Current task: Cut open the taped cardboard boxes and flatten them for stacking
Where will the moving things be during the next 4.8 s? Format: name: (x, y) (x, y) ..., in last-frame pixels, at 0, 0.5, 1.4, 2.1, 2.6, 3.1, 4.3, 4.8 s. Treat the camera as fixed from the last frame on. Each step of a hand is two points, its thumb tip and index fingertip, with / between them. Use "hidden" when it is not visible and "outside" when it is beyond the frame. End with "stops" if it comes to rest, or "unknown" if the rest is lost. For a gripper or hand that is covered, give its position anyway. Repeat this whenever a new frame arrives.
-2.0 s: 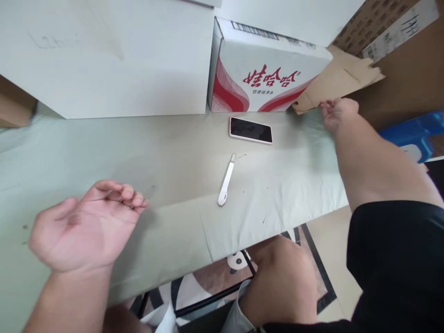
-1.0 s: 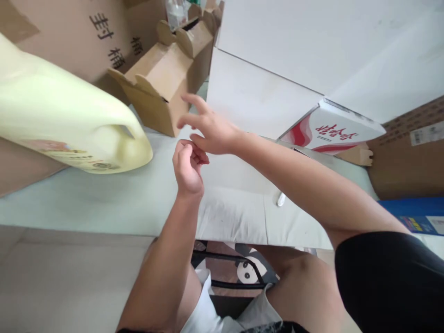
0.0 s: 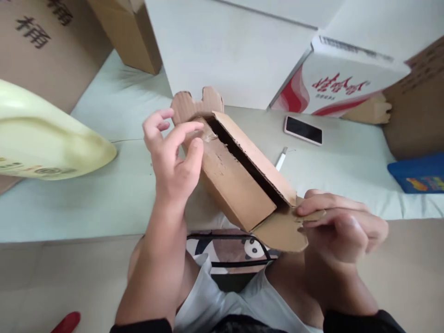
small brown cardboard box: (237, 176) (275, 175) (265, 164) (258, 157) (256, 160) (252, 160) (255, 160) (289, 153)
left hand: (198, 139)/(200, 131) (223, 133)/(212, 141) (193, 157)/(177, 130) (228, 152)/(204, 120) (225, 145)/(216, 137) (221, 152)/(225, 152) (198, 173)/(198, 131) (230, 154)/(237, 161)
right hand: (332, 213)/(307, 232) (334, 232)/(308, 240) (303, 205)/(298, 199) (303, 192)/(310, 181) (286, 195)/(284, 178) (284, 194)/(283, 178) (312, 187)/(288, 160) (311, 204)/(318, 162)

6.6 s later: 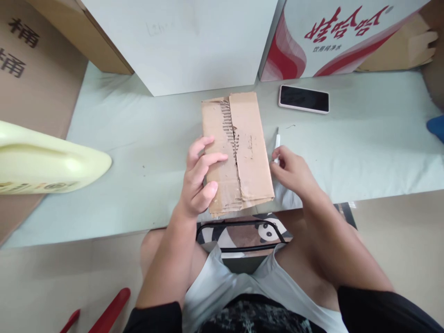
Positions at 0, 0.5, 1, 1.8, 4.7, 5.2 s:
small brown cardboard box: (237, 153) (239, 150) (243, 145) stops
white utility knife: (277, 144) (360, 142) (374, 192) (327, 236) (330, 253) hidden
left hand: (217, 187)/(225, 159) (219, 182)/(227, 157) (229, 180)/(233, 152) (233, 179)/(236, 151) stops
right hand: (272, 165)/(270, 161) (336, 146)/(346, 138) (345, 221)/(347, 200) (279, 195)/(283, 203) (287, 205)/(292, 220) unknown

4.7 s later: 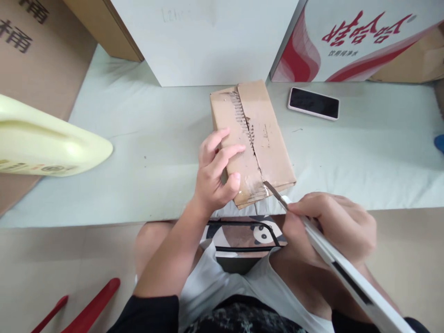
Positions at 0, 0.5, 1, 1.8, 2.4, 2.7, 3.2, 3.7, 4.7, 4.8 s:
small brown cardboard box: (252, 142) (252, 142) (251, 140) (218, 119) (222, 126) (223, 128) (226, 123) (226, 122) (228, 117) (228, 117)
white utility knife: (336, 262) hidden hidden (301, 167) stops
left hand: (237, 176)/(243, 150) (237, 175)/(243, 150) (234, 173)/(239, 148) (199, 153)/(194, 135) (207, 168)/(186, 138) (197, 175)/(180, 136) (224, 180)/(214, 150) (218, 171)/(213, 156) (207, 160)/(216, 140) (211, 163)/(214, 138)

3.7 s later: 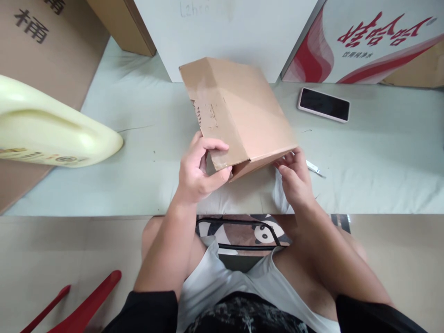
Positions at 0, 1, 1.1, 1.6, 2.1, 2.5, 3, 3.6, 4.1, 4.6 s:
small brown cardboard box: (239, 118) (242, 114) (242, 114) (241, 109) (241, 110) (241, 110) (240, 108) (240, 109) stops
left hand: (230, 167)/(226, 152) (221, 156)/(231, 136) (225, 159)/(229, 134) (216, 159)/(219, 137) (217, 159)/(223, 142) (213, 158)/(223, 143) (218, 160)/(220, 156) (219, 158)/(216, 151) (218, 155)/(217, 150) (219, 157)/(214, 140)
right hand: (278, 166)/(282, 146) (274, 174)/(280, 152) (274, 173)/(279, 151) (274, 172)/(276, 145) (273, 173)/(275, 145) (273, 173)/(274, 148) stops

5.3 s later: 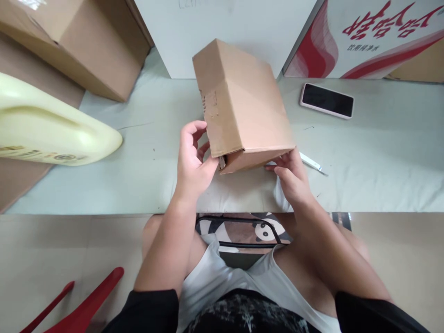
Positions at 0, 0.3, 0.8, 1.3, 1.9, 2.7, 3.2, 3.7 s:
small brown cardboard box: (243, 106) (245, 107) (242, 113) (242, 115) (267, 110) (276, 115) (252, 146) hidden
left hand: (226, 151)/(205, 127) (224, 153)/(218, 147) (231, 164)/(232, 152) (233, 165)/(230, 150) (235, 161)/(215, 140) (206, 156)/(204, 157) unknown
right hand: (272, 169)/(274, 147) (273, 168)/(275, 145) (271, 168)/(275, 146) (274, 170)/(280, 140) (279, 162)/(295, 142) (310, 149)/(312, 155) (326, 163)/(319, 160) (306, 160)/(298, 163)

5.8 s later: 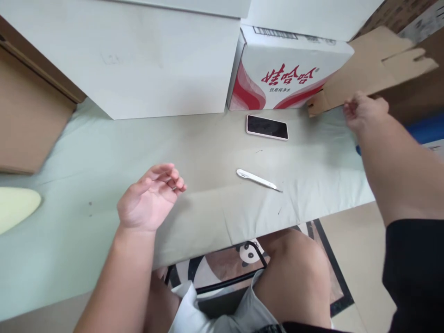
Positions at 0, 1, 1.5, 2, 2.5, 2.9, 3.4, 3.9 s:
small brown cardboard box: (371, 67) (309, 113) stops
brown cardboard box with shiny tape: (31, 116) (31, 116) (23, 108) (98, 106) (200, 206) (159, 221) (159, 211) (157, 207)
left hand: (147, 179)/(167, 169) (38, 193)/(50, 204) (39, 195)/(37, 213) unknown
right hand: (355, 96)/(355, 97) (83, 167)/(58, 161) outside (61, 124)/(52, 142) (221, 231)/(199, 261) (185, 288)/(186, 246) (184, 311)/(183, 261) (181, 267)/(196, 261)

